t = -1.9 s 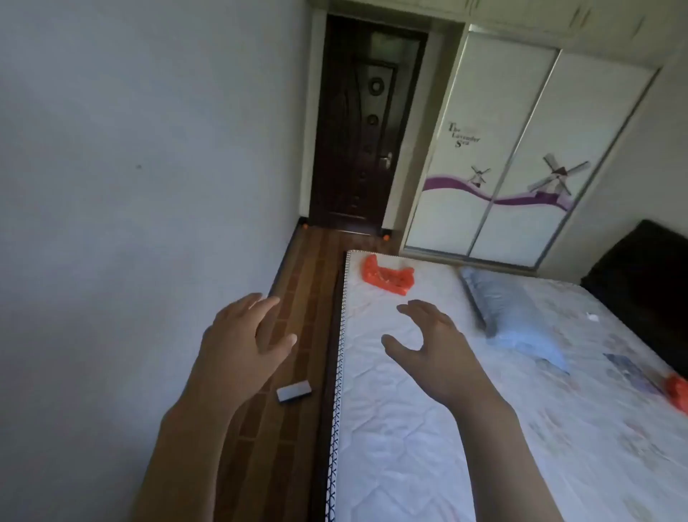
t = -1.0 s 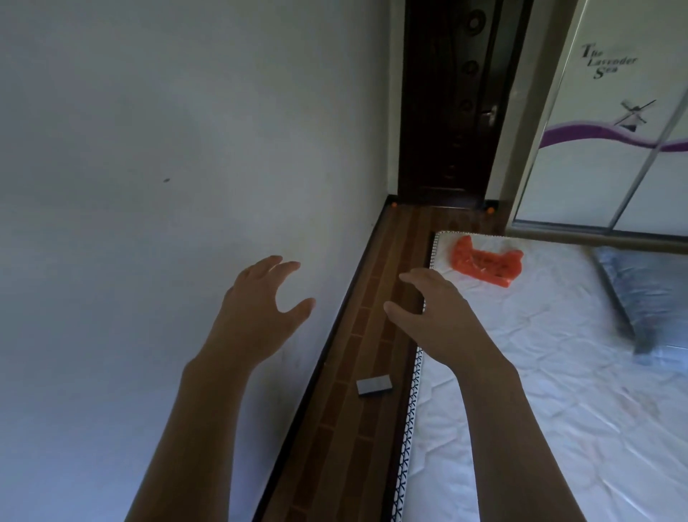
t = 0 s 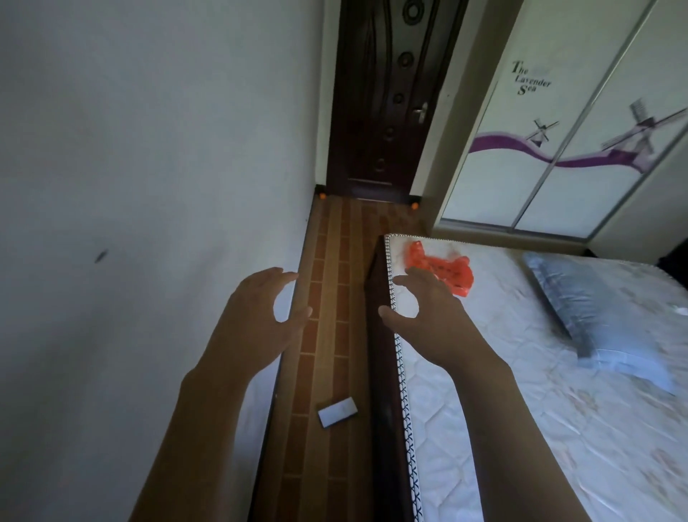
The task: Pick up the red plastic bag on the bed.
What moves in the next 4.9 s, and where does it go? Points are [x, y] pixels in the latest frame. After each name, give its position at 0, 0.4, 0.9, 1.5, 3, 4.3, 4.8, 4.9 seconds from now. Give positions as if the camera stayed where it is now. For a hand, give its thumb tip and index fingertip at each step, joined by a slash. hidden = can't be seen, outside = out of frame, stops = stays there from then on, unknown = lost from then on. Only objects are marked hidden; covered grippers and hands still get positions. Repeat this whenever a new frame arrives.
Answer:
left hand: [311, 306]/[296, 272] [285, 279]/[270, 248] [333, 211]/[321, 189] [394, 167]/[385, 152] [379, 100]/[378, 93] [403, 86]/[399, 86] stops
right hand: [381, 305]/[393, 275] [338, 275]/[349, 244] [378, 216]/[385, 198] [429, 175]/[433, 169] [402, 108]/[408, 109] [418, 92]/[420, 95] [419, 90]/[423, 91] [416, 89]/[420, 89]

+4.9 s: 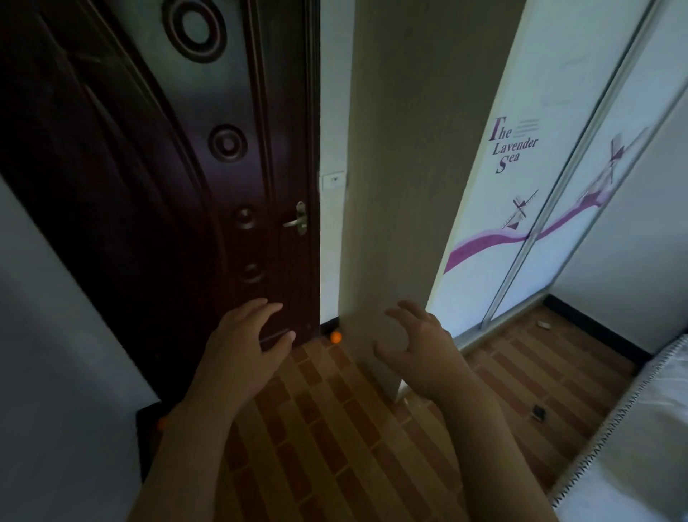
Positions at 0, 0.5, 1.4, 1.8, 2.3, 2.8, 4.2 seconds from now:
left hand: [291, 329]/[279, 298] [288, 297]/[283, 273] [524, 248]/[512, 232] outside outside outside outside
right hand: [376, 338]/[380, 320] [350, 300]/[369, 276] [560, 267]/[573, 260] outside outside outside outside

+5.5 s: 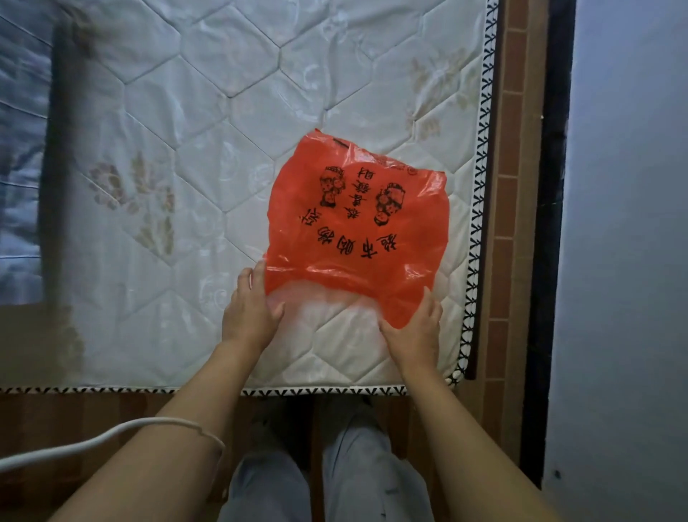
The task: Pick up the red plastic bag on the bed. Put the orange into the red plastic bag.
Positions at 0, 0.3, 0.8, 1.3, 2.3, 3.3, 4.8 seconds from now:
red plastic bag with black print: [357, 224] [354, 223] [323, 251] [189, 280] hidden hidden hidden
left hand: [283, 306]/[262, 262] [271, 300]/[276, 274] [221, 254]/[217, 234] unknown
right hand: [378, 318]/[426, 287] [396, 319]/[418, 289] [422, 265]/[414, 247] unknown

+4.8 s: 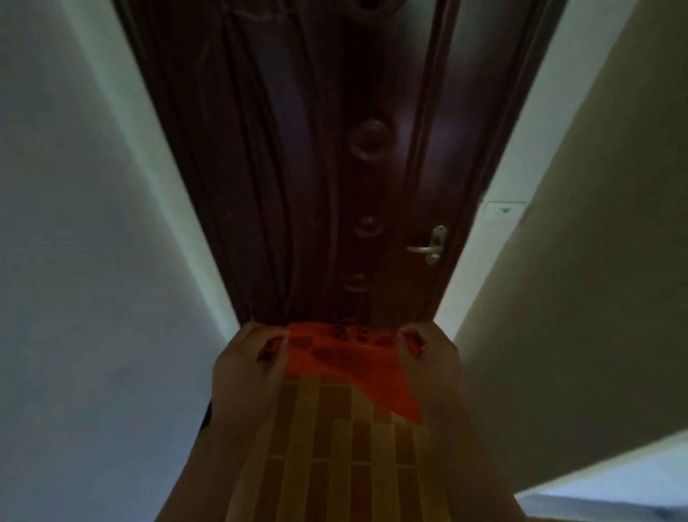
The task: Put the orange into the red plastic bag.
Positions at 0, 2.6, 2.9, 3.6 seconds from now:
red plastic bag with black print: [346, 361] [249, 339] [257, 351] [256, 374]
right hand: [402, 340]/[399, 334] [271, 338]/[265, 332] [277, 352]/[273, 349] [274, 371]/[280, 356]

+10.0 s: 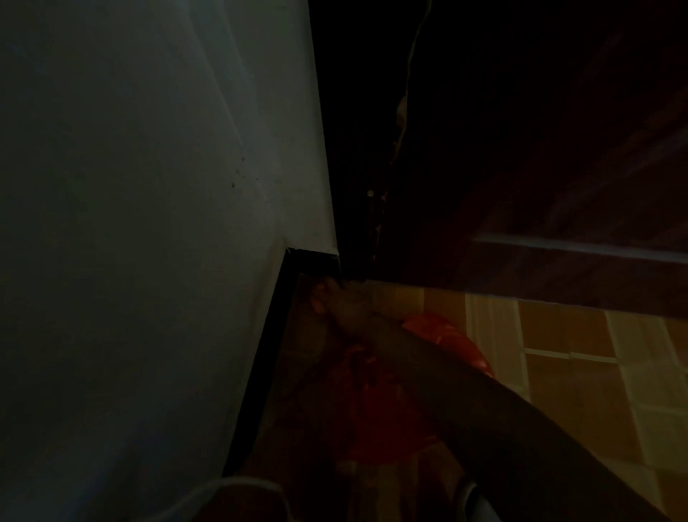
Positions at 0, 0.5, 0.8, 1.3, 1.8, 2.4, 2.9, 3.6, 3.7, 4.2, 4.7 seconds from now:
red plastic bag with black print: hidden hidden hidden [436, 377] outside hidden hidden hidden hidden hidden hidden
orange: hidden hidden [397, 399] [393, 386] [606, 337] hidden hidden hidden hidden hidden hidden

